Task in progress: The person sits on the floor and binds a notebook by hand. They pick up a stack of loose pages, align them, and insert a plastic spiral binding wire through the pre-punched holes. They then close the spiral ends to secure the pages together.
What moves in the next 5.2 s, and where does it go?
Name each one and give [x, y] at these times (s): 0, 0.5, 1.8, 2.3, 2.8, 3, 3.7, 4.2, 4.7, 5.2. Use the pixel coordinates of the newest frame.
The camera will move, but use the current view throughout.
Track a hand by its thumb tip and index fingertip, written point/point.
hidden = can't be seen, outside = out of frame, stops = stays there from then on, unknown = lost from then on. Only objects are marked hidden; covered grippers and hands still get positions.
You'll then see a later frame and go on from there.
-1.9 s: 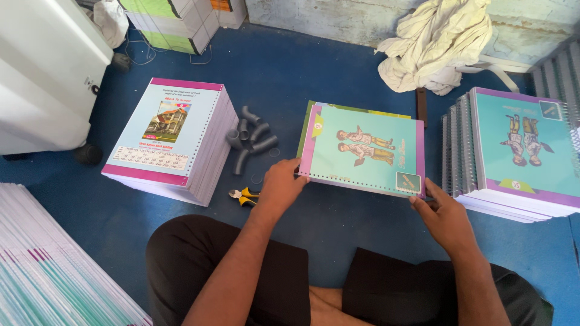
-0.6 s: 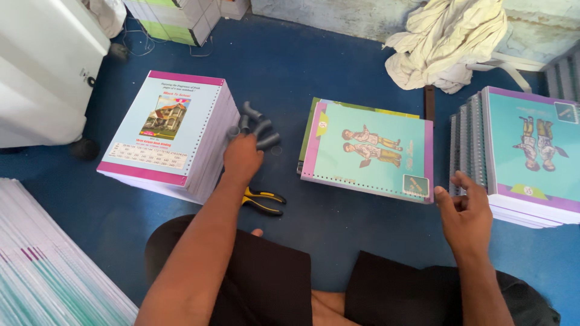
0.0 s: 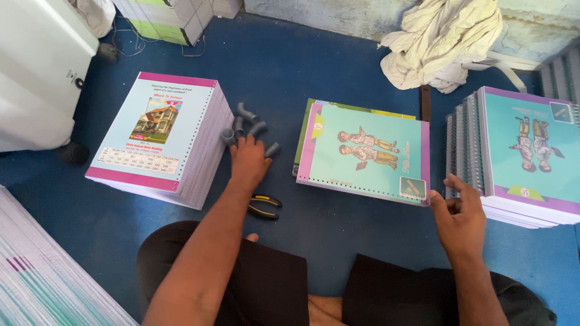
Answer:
grey plastic spiral coil: [272, 149] [262, 129] [353, 212] [377, 207] [374, 199] [375, 198] [349, 173] [354, 182] [365, 170] [384, 193]
left hand: [269, 162]/[260, 145] [265, 135]/[253, 123] [362, 221]/[356, 204] [353, 215]/[351, 202] [315, 196]/[331, 202] [316, 195]/[325, 197] [218, 141]/[221, 149] [179, 140]/[185, 147] [244, 141]/[249, 148] [359, 210]/[359, 204]
right hand: [432, 194]/[451, 178] [437, 199]/[453, 180] [374, 224]/[368, 218] [432, 204]/[427, 214] [470, 196]/[467, 208] [464, 197]/[465, 207] [519, 214]/[521, 220] [551, 241]/[552, 241] [519, 201]/[518, 210] [429, 192]/[426, 197]

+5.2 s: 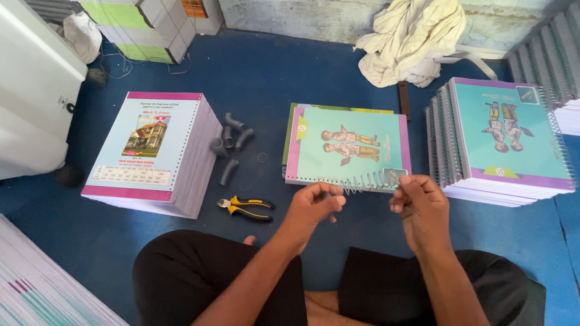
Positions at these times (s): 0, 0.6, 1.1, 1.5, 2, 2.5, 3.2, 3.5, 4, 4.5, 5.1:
grey plastic spiral coil: [364, 182] [354, 188] [361, 192] [371, 198] [373, 194] [372, 195] [371, 181] [363, 169] [350, 157] [349, 155] [378, 183]
left hand: [342, 200]/[342, 195] [351, 208]/[352, 198] [360, 220]/[358, 206] [362, 223]/[346, 192] [354, 218]/[344, 200] [353, 209]/[345, 193] [309, 183]/[315, 185] [274, 160]/[276, 169] [206, 143]/[209, 147] [202, 141]/[207, 144] [339, 184]/[344, 191]
right hand: [407, 178]/[405, 183] [363, 208]/[361, 199] [369, 204]/[366, 197] [387, 197]/[385, 192] [383, 199]/[383, 192] [387, 198]/[385, 192] [439, 183]/[435, 187] [471, 181]/[469, 183] [496, 184]/[497, 189] [493, 184]/[493, 187] [419, 181]/[416, 181]

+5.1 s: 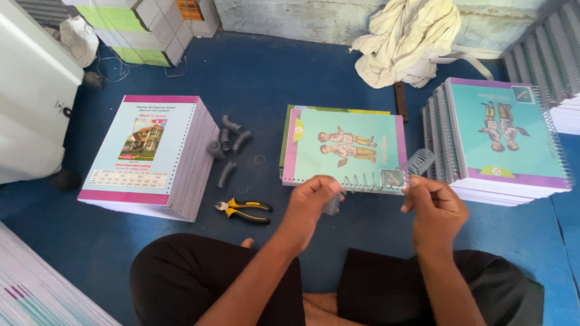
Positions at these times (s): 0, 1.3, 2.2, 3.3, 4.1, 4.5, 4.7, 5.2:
grey plastic spiral coil: [373, 183] [365, 184] [376, 192] [373, 192] [371, 196] [375, 179] [374, 167] [360, 148]
left hand: [335, 185]/[340, 191] [359, 216]/[360, 201] [355, 210]/[358, 206] [330, 185]/[336, 194] [347, 203]/[351, 195] [310, 172]/[311, 167] [271, 148]/[270, 142] [178, 103]/[179, 102]
right hand: [414, 180]/[411, 181] [367, 206]/[370, 195] [380, 200]/[386, 198] [402, 193]/[402, 196] [379, 203]/[381, 201] [432, 184]/[429, 190] [466, 178]/[460, 190] [522, 183]/[521, 195]

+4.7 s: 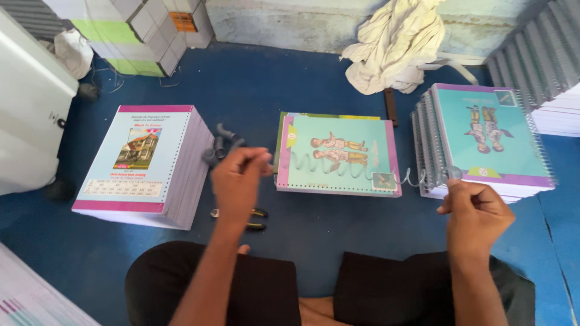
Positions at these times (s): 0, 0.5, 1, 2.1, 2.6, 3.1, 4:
grey plastic spiral coil: [367, 172] [352, 153] [334, 144] [349, 163] [335, 199] [314, 189] [312, 202]
left hand: [266, 155]/[265, 150] [174, 113]/[175, 112] [120, 95]/[120, 96] [235, 145]/[236, 145] [295, 198]/[304, 194] [306, 199]/[310, 187] [314, 212]/[319, 193]
right hand: [456, 180]/[450, 192] [509, 184]/[509, 196] [532, 187]/[526, 191] [459, 179]/[453, 189] [352, 205]/[351, 206] [286, 227]/[287, 218] [324, 216]/[323, 210]

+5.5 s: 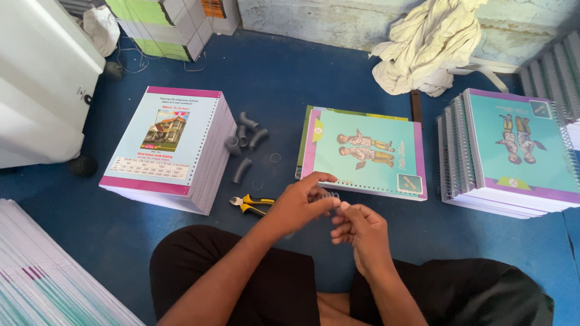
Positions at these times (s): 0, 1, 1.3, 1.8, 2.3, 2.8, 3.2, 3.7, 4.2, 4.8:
grey plastic spiral coil: [326, 197] [271, 202] [282, 190] [300, 193] [305, 195] [302, 193] [296, 187] [262, 213] stops
left hand: [335, 202]/[335, 184] [299, 175]/[299, 185] [299, 194]/[298, 173] [300, 198]/[303, 188] [302, 200]/[307, 190] [302, 198]/[308, 186] [302, 194]/[303, 174] [297, 178]/[293, 181] [301, 180]/[295, 183] [300, 174]/[297, 184]
right hand: [346, 207]/[338, 214] [299, 196]/[295, 195] [310, 191]/[306, 193] [313, 190]/[310, 205] [317, 197]/[310, 209] [318, 199]/[310, 207] [317, 190]/[306, 203] [300, 193]/[296, 194] [301, 190]/[295, 197] [302, 182]/[290, 193]

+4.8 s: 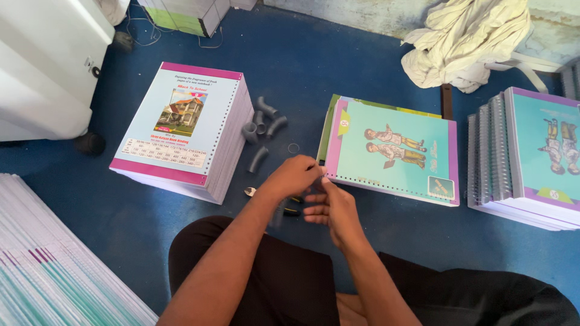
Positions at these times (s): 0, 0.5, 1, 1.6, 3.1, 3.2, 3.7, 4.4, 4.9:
grey plastic spiral coil: [282, 208] [291, 201] [296, 197] [299, 194] stops
right hand: [327, 179]/[312, 189] [330, 176]/[313, 187] [332, 177]/[316, 189] [331, 173]/[316, 188] [333, 175]/[319, 196] stops

